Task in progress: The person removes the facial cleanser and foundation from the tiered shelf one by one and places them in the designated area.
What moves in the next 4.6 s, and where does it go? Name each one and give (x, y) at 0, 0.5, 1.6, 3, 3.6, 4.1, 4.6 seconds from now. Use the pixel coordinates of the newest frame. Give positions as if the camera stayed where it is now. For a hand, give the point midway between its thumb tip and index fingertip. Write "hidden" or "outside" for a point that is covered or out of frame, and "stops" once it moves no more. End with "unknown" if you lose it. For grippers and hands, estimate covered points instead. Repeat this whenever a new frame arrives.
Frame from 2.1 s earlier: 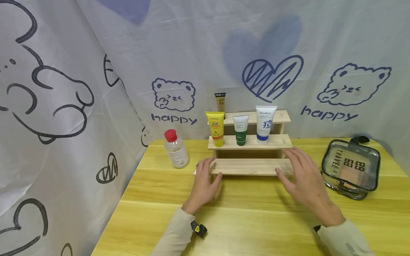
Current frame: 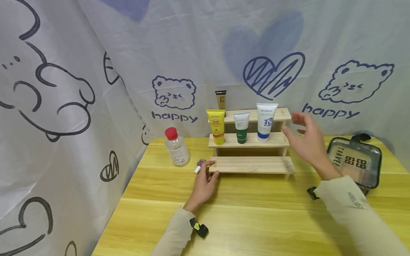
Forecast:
white and blue facial cleanser tube: (266, 121) (266, 121) (270, 123) (283, 182) (275, 199) stops
right hand: (282, 120) (271, 120) (264, 124) (279, 177) (270, 194) (272, 193) (274, 192)

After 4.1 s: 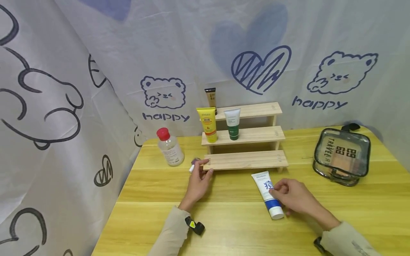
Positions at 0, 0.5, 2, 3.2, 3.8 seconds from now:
right hand: (266, 188) (268, 186) (241, 127) (229, 121) (230, 123)

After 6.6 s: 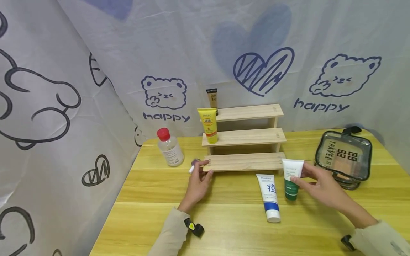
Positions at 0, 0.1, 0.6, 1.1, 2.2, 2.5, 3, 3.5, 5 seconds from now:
white and green facial cleanser tube: (292, 179) (292, 182) (292, 189) (291, 195) (287, 196) stops
right hand: (284, 170) (284, 171) (284, 177) (282, 183) (283, 182) (283, 178) (272, 166) (248, 149) (208, 129)

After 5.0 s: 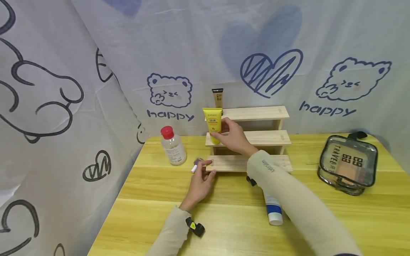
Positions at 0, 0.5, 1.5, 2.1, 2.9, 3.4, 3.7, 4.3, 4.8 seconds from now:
yellow tube: (214, 125) (214, 126) (245, 125) (263, 134) (288, 148) (300, 158) (306, 166) (314, 182) (314, 192)
right hand: (212, 129) (212, 129) (239, 130) (254, 136) (277, 150) (289, 159) (295, 165) (304, 178) (305, 191)

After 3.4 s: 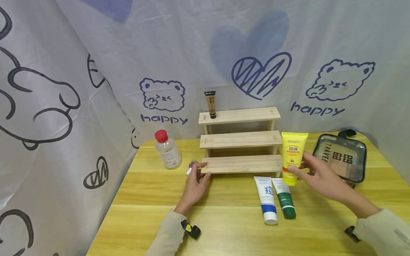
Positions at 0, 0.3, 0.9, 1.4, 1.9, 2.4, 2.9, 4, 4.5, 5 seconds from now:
yellow tube: (292, 158) (298, 166) (307, 181) (307, 191) (306, 194) (308, 195) (307, 196) (305, 200) stops
right hand: (282, 159) (287, 165) (297, 177) (298, 190) (301, 196) (303, 188) (300, 188) (291, 168) (270, 152) (246, 132)

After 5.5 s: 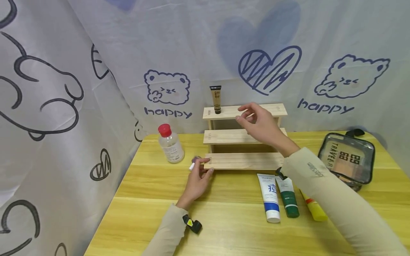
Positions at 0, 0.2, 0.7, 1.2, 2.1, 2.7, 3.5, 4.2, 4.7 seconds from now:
beige foundation tube with black cap: (217, 100) (217, 100) (217, 100) (217, 100) (216, 101) (224, 96) (243, 106) (263, 131) (277, 154)
right hand: (234, 115) (230, 110) (224, 99) (217, 98) (214, 101) (222, 96) (241, 107) (260, 130) (273, 150)

